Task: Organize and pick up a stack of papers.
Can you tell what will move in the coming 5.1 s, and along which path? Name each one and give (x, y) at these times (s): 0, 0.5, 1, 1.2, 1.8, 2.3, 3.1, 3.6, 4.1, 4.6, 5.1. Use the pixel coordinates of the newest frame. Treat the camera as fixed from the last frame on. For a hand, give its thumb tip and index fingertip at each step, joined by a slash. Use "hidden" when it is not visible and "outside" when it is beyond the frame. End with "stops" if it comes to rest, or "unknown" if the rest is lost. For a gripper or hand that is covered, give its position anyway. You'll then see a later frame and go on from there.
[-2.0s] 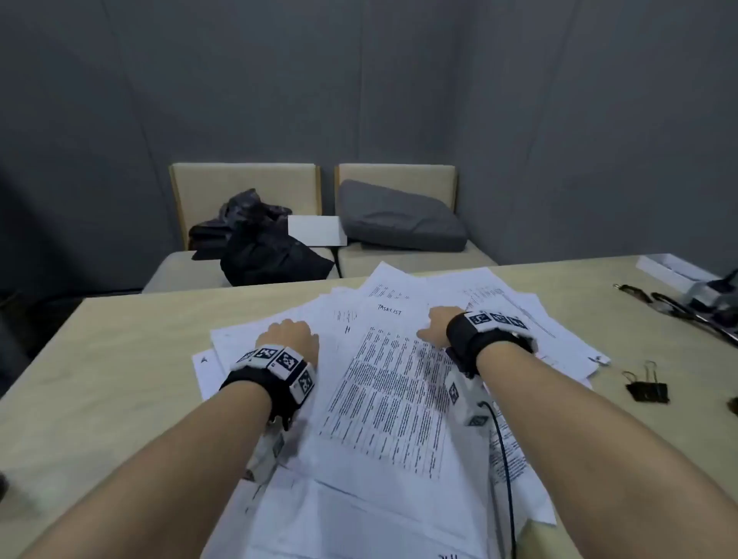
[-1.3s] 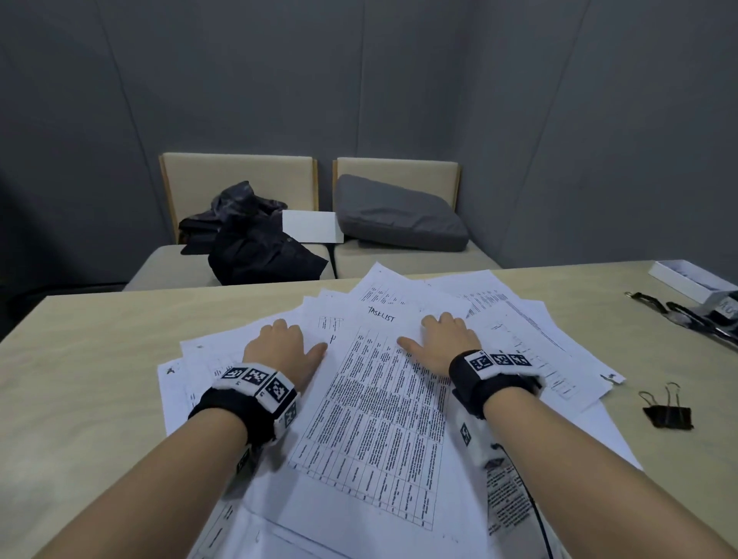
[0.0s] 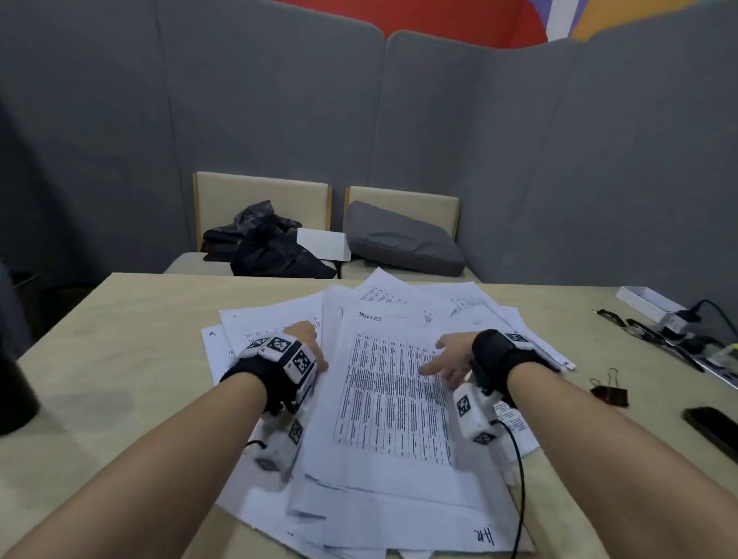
stack of printed papers headed TASKLIST: (392, 394) (378, 391) (375, 374) (374, 375) (381, 250) (373, 243) (370, 251) (397, 293) (400, 366) (398, 359) (381, 356)
left hand: (327, 366)/(314, 350) (301, 351)/(311, 351) (334, 316)/(323, 334) (329, 324)/(324, 324) (321, 211)/(326, 213) (333, 232)/(316, 222) (330, 263)/(325, 249) (316, 294)/(309, 302) (321, 326)/(311, 329) (321, 327)/(316, 332) (307, 325)/(314, 315)
right hand: (418, 371)/(440, 365) (437, 361)/(467, 367) (412, 337)/(436, 326) (418, 344)/(424, 346) (431, 221)/(434, 214) (422, 220)/(446, 212) (424, 242)/(424, 244) (445, 276)/(437, 272) (438, 341)/(435, 345) (435, 340)/(448, 348) (416, 333)/(418, 337)

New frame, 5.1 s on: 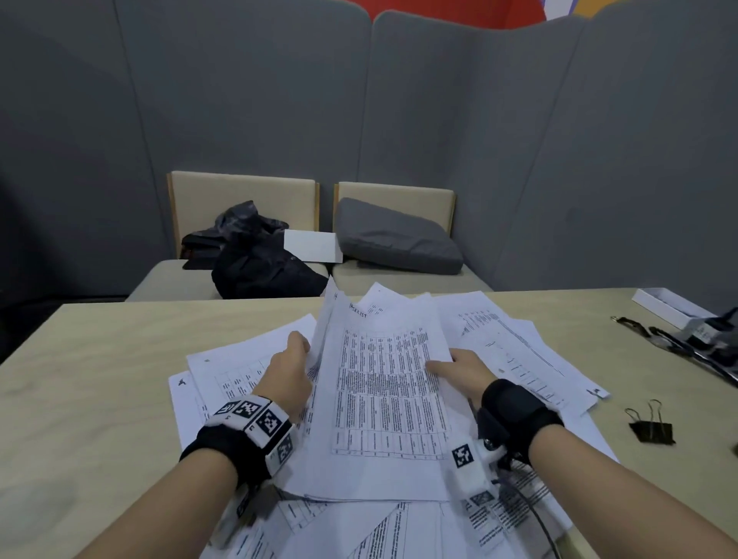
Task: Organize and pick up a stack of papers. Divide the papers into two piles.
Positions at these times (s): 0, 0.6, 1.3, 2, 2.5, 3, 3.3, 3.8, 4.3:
stack of printed papers headed TASKLIST: (386, 394) (391, 389) (384, 398) (390, 409) (446, 352) (480, 325) (473, 324) (396, 331) (388, 346)
printed sheet with table and corner dot: (236, 371) (236, 371) (258, 417) (268, 419) (248, 433) (248, 400) (250, 397) (253, 410) (244, 413)
left hand: (298, 367)/(306, 355) (307, 352)/(318, 322) (197, 389)/(181, 341) (234, 382)/(219, 367) (168, 356)/(164, 346) (172, 312)/(179, 310) (186, 278)/(198, 278) (261, 352)/(250, 378) (256, 380)/(248, 389)
right hand: (427, 366)/(428, 369) (424, 376)/(426, 366) (415, 361)/(412, 353) (420, 369)/(418, 358) (482, 327)/(483, 310) (506, 303)/(504, 298) (506, 296)/(488, 286) (434, 311)/(436, 303) (435, 328)/(437, 324)

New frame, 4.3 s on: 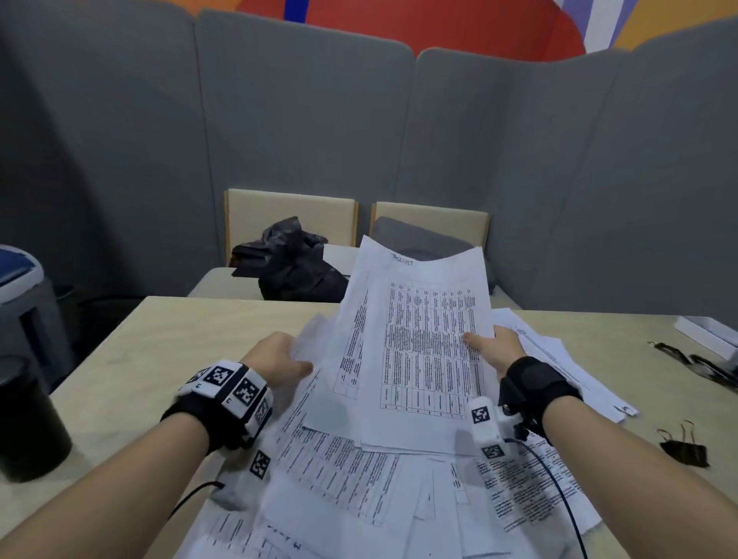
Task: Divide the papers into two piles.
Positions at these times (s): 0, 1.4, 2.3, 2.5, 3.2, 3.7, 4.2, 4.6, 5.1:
stack of printed papers headed TASKLIST: (421, 349) (402, 366) (377, 377) (377, 359) (382, 302) (395, 290) (399, 294) (388, 295) (403, 271)
printed sheet with table and corner dot: (302, 386) (310, 373) hidden hidden hidden hidden hidden hidden hidden
left hand: (308, 365)/(301, 372) (293, 368)/(316, 360) (316, 334)/(335, 324) (333, 295)/(334, 290) (335, 255)/(326, 242) (356, 263)/(349, 255) (332, 293)/(335, 281) (358, 283)/(336, 277) (336, 281)/(342, 271)
right hand: (466, 335)/(468, 332) (460, 327)/(466, 331) (416, 329)/(429, 330) (424, 304)/(439, 295) (438, 260)/(444, 251) (460, 251)/(457, 240) (459, 279)/(457, 270) (444, 294)/(438, 274) (464, 280)/(458, 263)

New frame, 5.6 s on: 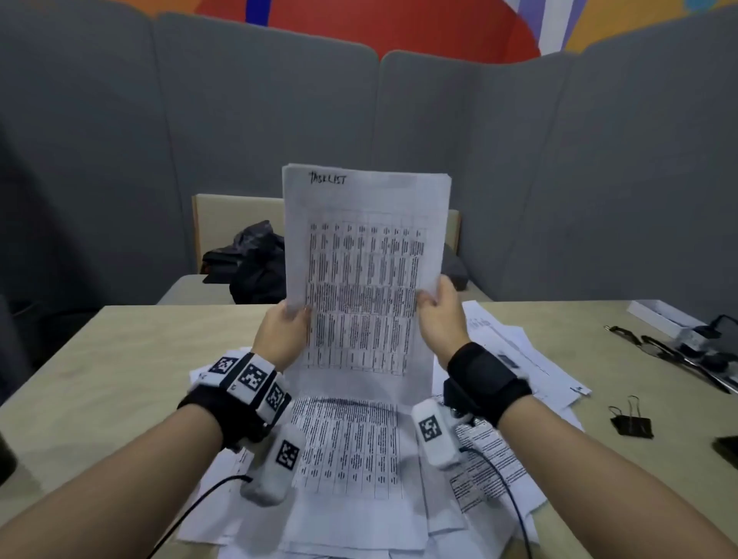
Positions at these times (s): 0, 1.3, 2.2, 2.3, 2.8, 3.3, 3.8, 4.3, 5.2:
stack of printed papers headed TASKLIST: (363, 288) (360, 414) (356, 417) (352, 420) (365, 355) (401, 434) (356, 452) (389, 409) (368, 298)
left hand: (309, 304)/(313, 317) (291, 386)/(273, 383) (296, 363)/(285, 381) (312, 373)/(297, 381) (314, 319)/(322, 316) (271, 387)/(262, 399) (299, 398)/(291, 404) (293, 389)/(274, 398) (289, 298)/(295, 304)
right hand: (423, 290)/(416, 279) (396, 397)/(424, 408) (397, 401)/(395, 396) (388, 405)/(388, 401) (408, 336)/(401, 339) (427, 384)/(432, 387) (383, 403)/(395, 401) (417, 358)/(411, 354) (412, 294)/(417, 283)

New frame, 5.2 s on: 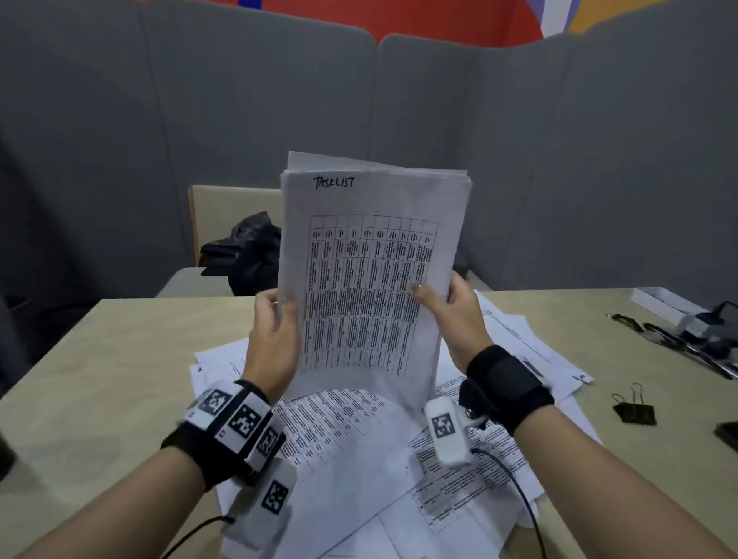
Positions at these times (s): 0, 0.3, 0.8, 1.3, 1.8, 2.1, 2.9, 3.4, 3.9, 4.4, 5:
stack of printed papers headed TASKLIST: (369, 288) (364, 280) (369, 283) (355, 292) (348, 362) (343, 412) (334, 429) (336, 417) (348, 425) (343, 423) (327, 398)
left hand: (289, 289)/(294, 295) (307, 292)/(320, 283) (302, 310)/(306, 319) (304, 298)/(296, 286) (259, 339)/(262, 351) (183, 392)/(169, 393) (223, 388)/(189, 365) (241, 370)/(238, 365) (229, 365)/(210, 359) (239, 359)/(223, 373) (239, 300)/(270, 320)
right hand: (413, 283)/(419, 272) (413, 279)/(411, 271) (415, 287)/(419, 283) (412, 291)/(407, 281) (394, 319)/(388, 317) (377, 358)/(378, 363) (348, 372)/(355, 377) (355, 366)/(358, 369) (360, 361)/(365, 350) (358, 368)/(358, 356) (369, 353)/(371, 344)

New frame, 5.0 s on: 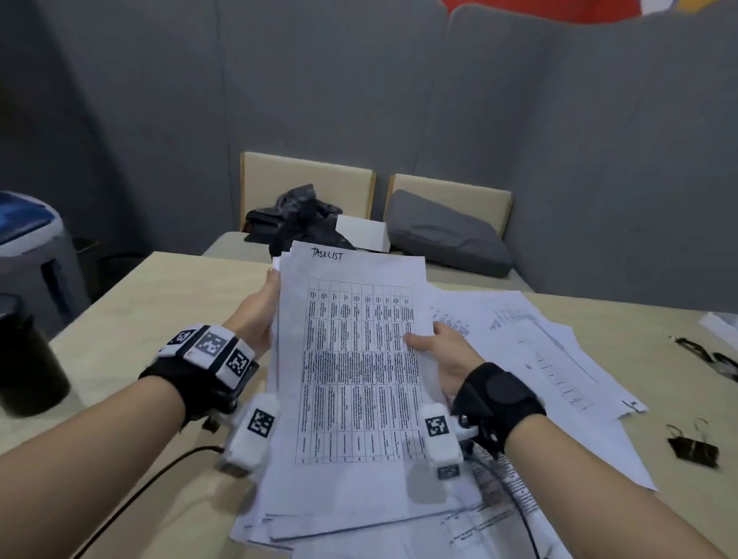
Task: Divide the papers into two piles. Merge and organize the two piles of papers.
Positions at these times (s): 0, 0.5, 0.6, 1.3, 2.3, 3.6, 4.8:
stack of printed papers headed TASKLIST: (357, 378) (293, 378) (281, 379) (299, 379) (298, 381) (301, 399) (304, 397)
printed sheet with table: (484, 507) (484, 507) (484, 507) (449, 435) (452, 369) (305, 368) (301, 369)
printed sheet with table: hidden (409, 334) (409, 334) (409, 334) (409, 334) (385, 304) (465, 292)
left hand: (282, 268)/(310, 293) (242, 345)/(239, 346) (228, 350)/(225, 352) (253, 345)/(246, 345) (256, 342)/(249, 345) (259, 349)/(253, 351) (259, 347)/(255, 345)
right hand: (405, 340)/(407, 331) (445, 339)/(461, 330) (487, 378)/(513, 374) (494, 397)/(520, 365) (515, 352)/(507, 350) (388, 334)/(396, 345) (509, 322)/(505, 333)

